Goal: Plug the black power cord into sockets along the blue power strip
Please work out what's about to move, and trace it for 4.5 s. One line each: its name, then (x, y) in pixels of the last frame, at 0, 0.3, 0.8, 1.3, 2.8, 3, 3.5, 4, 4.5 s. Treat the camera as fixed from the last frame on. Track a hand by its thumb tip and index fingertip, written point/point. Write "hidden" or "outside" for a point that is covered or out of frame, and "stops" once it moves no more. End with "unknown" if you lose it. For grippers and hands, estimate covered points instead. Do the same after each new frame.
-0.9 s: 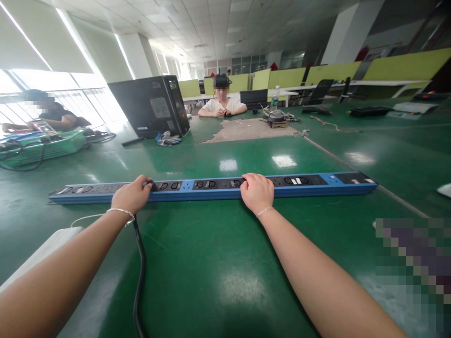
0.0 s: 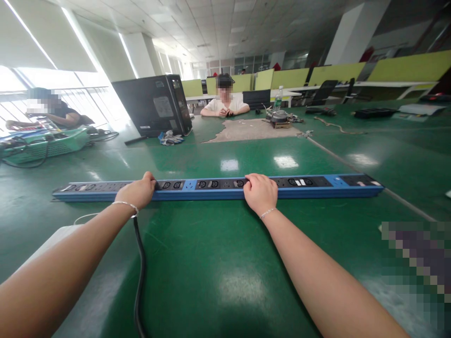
black power cord with plug: (142, 253) (138, 250) (99, 251) (106, 244) (156, 250) (162, 255) (162, 258) (159, 255) (165, 253)
left hand: (156, 181)/(151, 184) (150, 177)/(146, 179) (112, 176)/(104, 183) (125, 173)/(121, 183) (191, 180)/(184, 180) (191, 180)/(184, 181) (192, 180)/(189, 185) (192, 182)/(189, 186) (193, 183)/(189, 179)

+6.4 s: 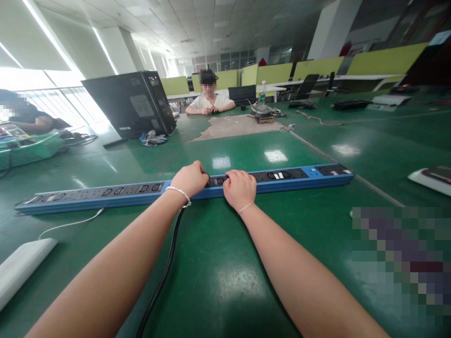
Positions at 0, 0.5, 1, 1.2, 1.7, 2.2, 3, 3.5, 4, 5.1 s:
black power cord with plug: (173, 246) (175, 248) (176, 246) (175, 246) (178, 251) (179, 251) (186, 245) (221, 243) (274, 243) (271, 245)
left hand: (204, 176)/(203, 174) (206, 177)/(204, 178) (189, 186)/(188, 176) (191, 192)/(186, 179) (192, 192)/(186, 179) (195, 192)/(189, 179) (197, 192)/(191, 179) unknown
right hand: (229, 180)/(226, 176) (229, 179)/(225, 175) (202, 194)/(196, 179) (201, 191)/(199, 180) (203, 190)/(200, 181) (202, 191)/(200, 179) (207, 176)/(206, 164) (235, 173)/(236, 164) (263, 171)/(262, 165) (258, 176)/(258, 168)

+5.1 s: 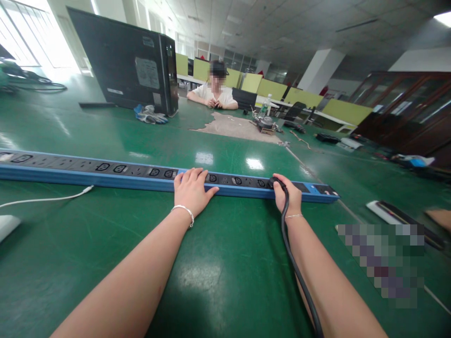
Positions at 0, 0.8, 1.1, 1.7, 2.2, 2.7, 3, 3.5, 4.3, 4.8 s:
black power cord with plug: (288, 248) (284, 251) (283, 252) (289, 259) (287, 256) (287, 253) (310, 254) (330, 260) (329, 263) (326, 263)
right hand: (276, 183)/(274, 176) (276, 187)/(273, 176) (276, 186)/(274, 176) (275, 186)/(271, 176) (274, 185)/(272, 176) (275, 183)/(273, 179) (310, 176)/(304, 172) (315, 183)/(313, 186) (311, 183)/(311, 187) (307, 186)/(307, 186)

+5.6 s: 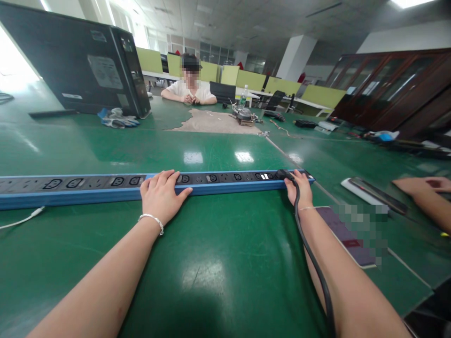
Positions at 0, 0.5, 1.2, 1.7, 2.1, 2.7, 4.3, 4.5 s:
black power cord with plug: (307, 244) (309, 247) (311, 252) (311, 248) (334, 250) (343, 251) (350, 253) (351, 255)
right hand: (286, 179)/(285, 174) (286, 178)/(283, 170) (286, 179)/(284, 169) (284, 177)/(286, 181) (311, 158)/(309, 163) (302, 173)/(302, 180) (291, 176)/(298, 186) (291, 178)/(296, 187)

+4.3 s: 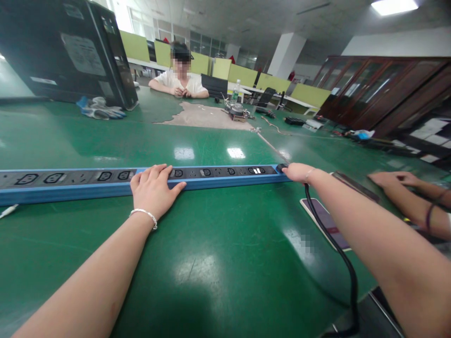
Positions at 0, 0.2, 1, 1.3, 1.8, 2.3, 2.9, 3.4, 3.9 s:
right hand: (281, 171)/(287, 180) (282, 172)/(286, 181) (282, 171)/(289, 179) (281, 171)/(288, 180) (294, 158)/(295, 168) (281, 165)/(284, 176) (275, 166)/(281, 176) (272, 169)/(280, 178) (271, 170)/(278, 180)

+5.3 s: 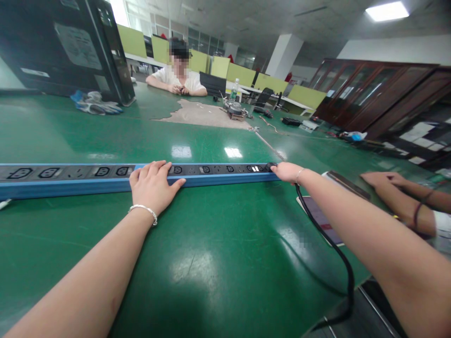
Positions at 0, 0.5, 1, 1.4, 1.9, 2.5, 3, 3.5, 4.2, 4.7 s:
black power cord with plug: (327, 238) (329, 239) (331, 233) (337, 237) (308, 236) (286, 228) (270, 219) (265, 217) (265, 216) (269, 214)
right hand: (271, 168)/(279, 178) (270, 168)/(279, 178) (271, 166)/(280, 177) (281, 153)/(285, 166) (253, 161)/(251, 159) (247, 162)/(247, 162) (241, 166)/(244, 166) stops

